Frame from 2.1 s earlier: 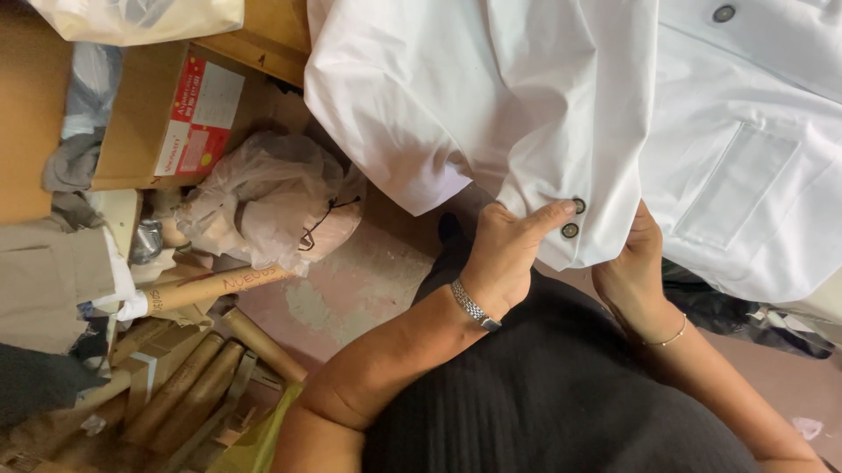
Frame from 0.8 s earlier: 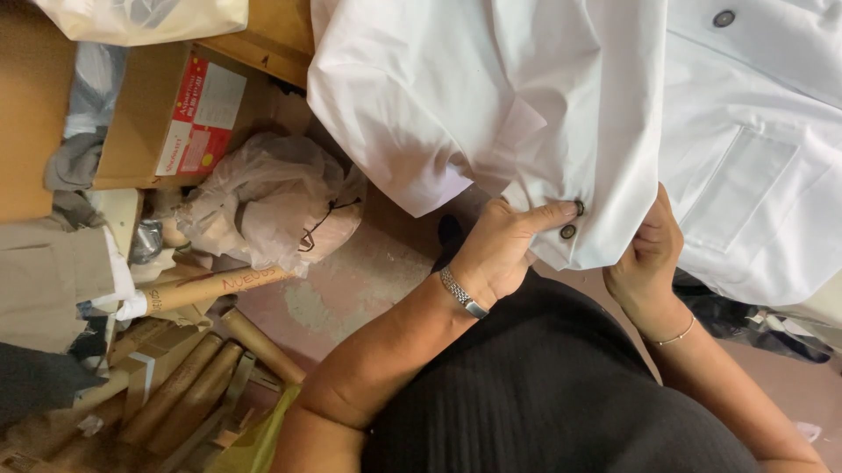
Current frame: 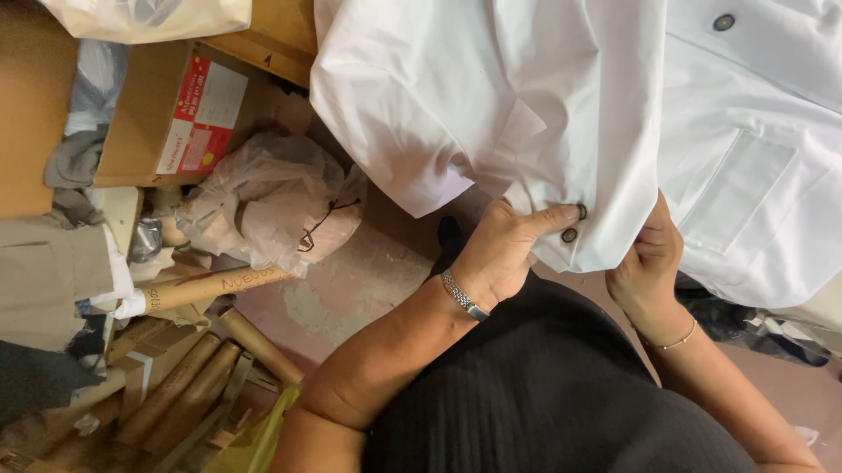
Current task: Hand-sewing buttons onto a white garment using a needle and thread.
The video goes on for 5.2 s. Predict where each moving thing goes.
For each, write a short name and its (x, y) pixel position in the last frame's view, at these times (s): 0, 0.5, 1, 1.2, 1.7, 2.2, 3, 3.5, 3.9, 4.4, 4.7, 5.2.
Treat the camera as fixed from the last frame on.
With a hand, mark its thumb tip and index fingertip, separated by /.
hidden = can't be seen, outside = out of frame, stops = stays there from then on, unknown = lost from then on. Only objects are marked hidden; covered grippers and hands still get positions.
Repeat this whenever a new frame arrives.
left hand: (583, 212)/(574, 196) (581, 212)/(573, 198) (581, 216)/(579, 203) (582, 215)/(583, 200) (590, 211)/(587, 212) (588, 209)/(585, 217) (587, 212)/(586, 210) (588, 210)/(576, 201) (574, 212)/(550, 238) (564, 211)/(551, 228) (557, 212)/(546, 203) (555, 213)/(547, 210)
right hand: (613, 205)/(614, 228) (606, 202)/(602, 225) (627, 215)/(626, 231) (635, 216)/(632, 233) (614, 208)/(613, 192) (606, 207)/(614, 190) (589, 225)/(615, 182) (621, 217)/(632, 205) (616, 207)/(592, 205) (818, 232)/(787, 243) (635, 210)/(609, 203) (616, 208)/(586, 198)

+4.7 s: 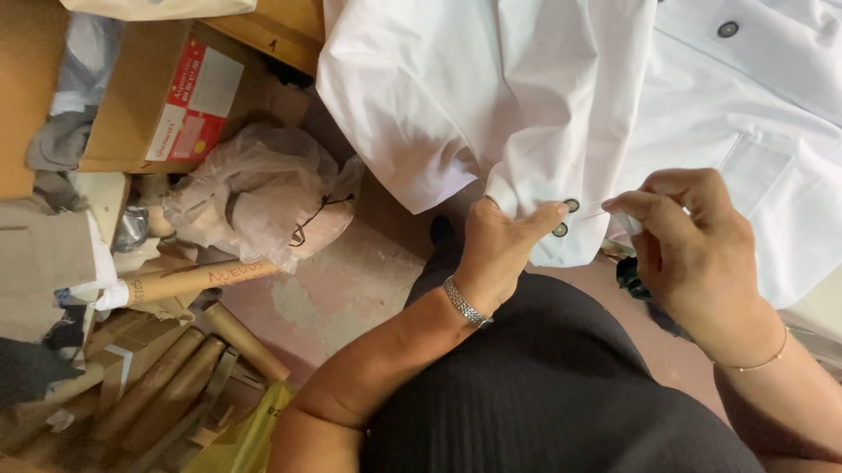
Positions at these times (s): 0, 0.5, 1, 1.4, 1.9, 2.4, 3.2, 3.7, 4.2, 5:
white jacket with dark buttons: (585, 116) (582, 115) (583, 116) (584, 109) (647, 83) (691, 18) (709, 6) outside outside outside
sewing needle with white thread: (595, 215) (578, 205) (565, 205) hidden hidden hidden hidden hidden (623, 104) (614, 102)
left hand: (565, 210)/(554, 201) (564, 210)/(555, 208) (563, 207)/(549, 216) (539, 199)/(543, 195) (561, 188)/(560, 185) (617, 118)/(598, 114) (614, 121)/(601, 96) (588, 120)/(583, 100) (595, 126)/(598, 103) (597, 110)/(602, 96)
right hand: (643, 209)/(618, 201) (624, 207)/(595, 196) (620, 206)/(591, 226) (566, 251)/(599, 224) (631, 161)/(618, 160) (634, 106)/(619, 95) (659, 154)/(611, 97) (797, 37)/(790, 41) (682, 60)/(638, 82) (678, 56)/(629, 78)

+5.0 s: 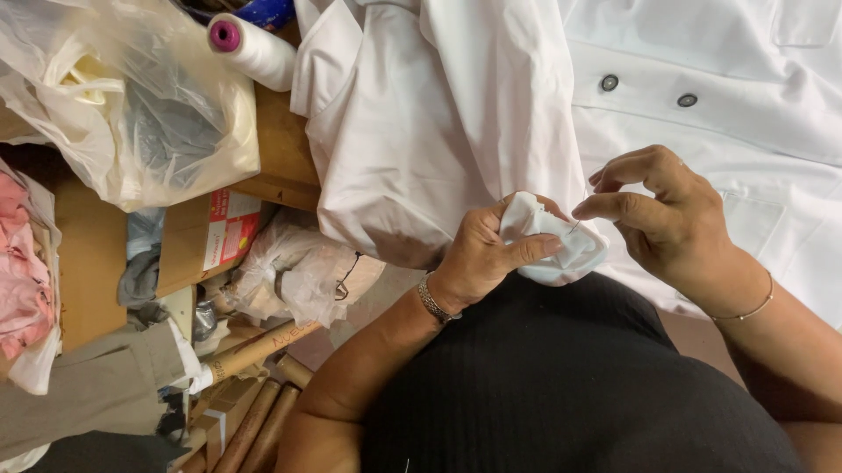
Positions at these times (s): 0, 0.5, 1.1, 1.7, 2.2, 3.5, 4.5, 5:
sewing needle with white thread: (575, 225) (574, 226) (565, 229) (574, 214) (581, 200) (556, 209) (572, 199) (564, 198)
left hand: (558, 242)/(562, 225) (554, 242)/(560, 223) (555, 242)/(556, 224) (543, 204)/(541, 207) (548, 216)/(545, 217) (549, 216)/(549, 210) (545, 216)/(543, 219) (546, 216)/(542, 217)
right hand: (627, 175)/(582, 207) (625, 172)/(583, 207) (607, 188)/(575, 216) (562, 212)/(541, 221) (660, 153)/(598, 180) (603, 193)/(566, 204) (620, 156)/(580, 179) (614, 155)/(576, 180)

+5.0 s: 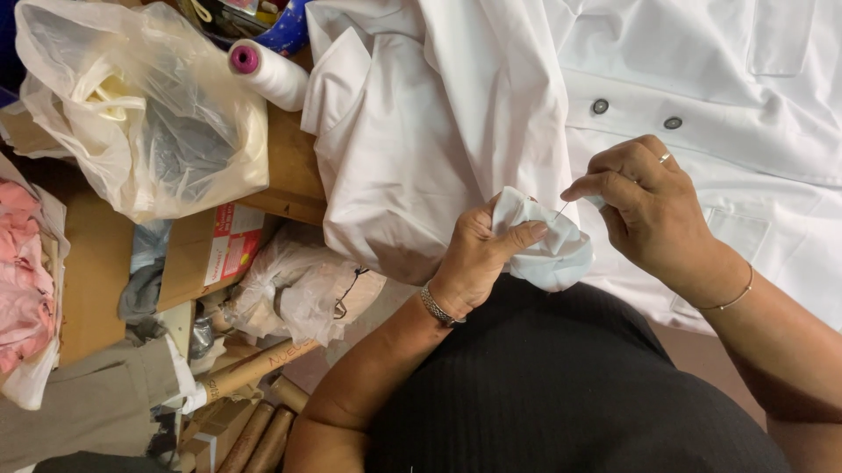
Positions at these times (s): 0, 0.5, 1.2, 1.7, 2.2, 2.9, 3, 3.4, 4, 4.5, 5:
sewing needle with white thread: (560, 210) (556, 223) hidden hidden hidden hidden hidden (575, 216) (568, 222) (574, 222) (548, 214)
right hand: (606, 171)/(571, 193) (622, 193)/(566, 210) (560, 217)/(540, 218) (608, 251)/(608, 239) (581, 233)/(576, 211) (608, 179)/(595, 186) (622, 195)/(607, 194) (613, 184)/(582, 204) (617, 180)/(573, 208) (596, 207)/(587, 200) (567, 221)/(545, 218)

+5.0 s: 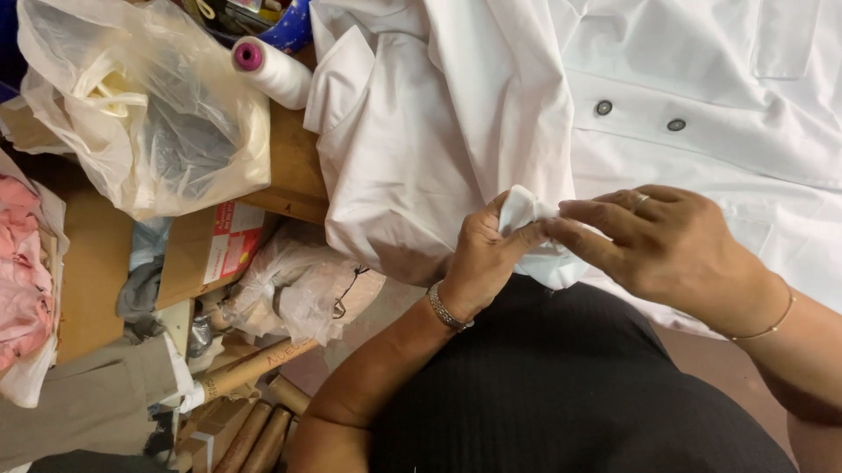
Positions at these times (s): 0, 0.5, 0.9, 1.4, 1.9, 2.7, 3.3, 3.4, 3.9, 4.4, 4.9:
white jacket with dark buttons: (584, 137) (586, 138) (588, 137) (584, 139) (589, 136) (649, 126) (643, 246) (600, 224) (600, 177) (610, 205) (610, 152)
left hand: (552, 226)/(553, 217) (543, 231)/(533, 209) (548, 235)/(544, 223) (552, 239)/(547, 231) (550, 239)/(536, 227) (519, 233)/(488, 198) outside/(479, 447) (484, 443)/(517, 441) outside (483, 322)/(495, 312) (482, 143)/(469, 134)
right hand: (572, 224)/(550, 221) (597, 280)/(586, 265) (594, 254)/(603, 221) (601, 228)/(583, 234) (621, 305)/(664, 274) (728, 192)/(748, 174) (626, 235)/(568, 252) (611, 326)/(543, 313) outside (795, 308)/(770, 308) (760, 274)/(771, 287)

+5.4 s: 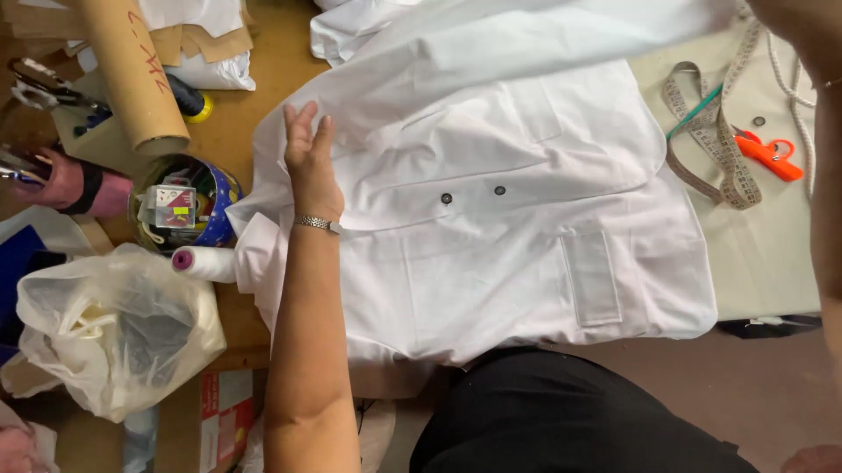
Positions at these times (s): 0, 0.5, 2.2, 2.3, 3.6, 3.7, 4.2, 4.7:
white jacket with dark buttons: (467, 197) (482, 202) (485, 269) (490, 244) (468, 218) (465, 217) (468, 211) (468, 211)
left hand: (325, 118)/(314, 103) (392, 383)/(377, 367) (399, 331)/(354, 314) (416, 276)/(371, 249) (427, 289)/(407, 256) (446, 331)/(440, 274) outside (613, 270)/(630, 257)
right hand: (698, 57)/(757, 53) (575, 403)/(575, 411) (728, 261)/(724, 258) (692, 255)/(689, 253) (668, 235)/(665, 233) (656, 262)/(659, 252) (751, 201)/(716, 198) (711, 181)/(669, 192)

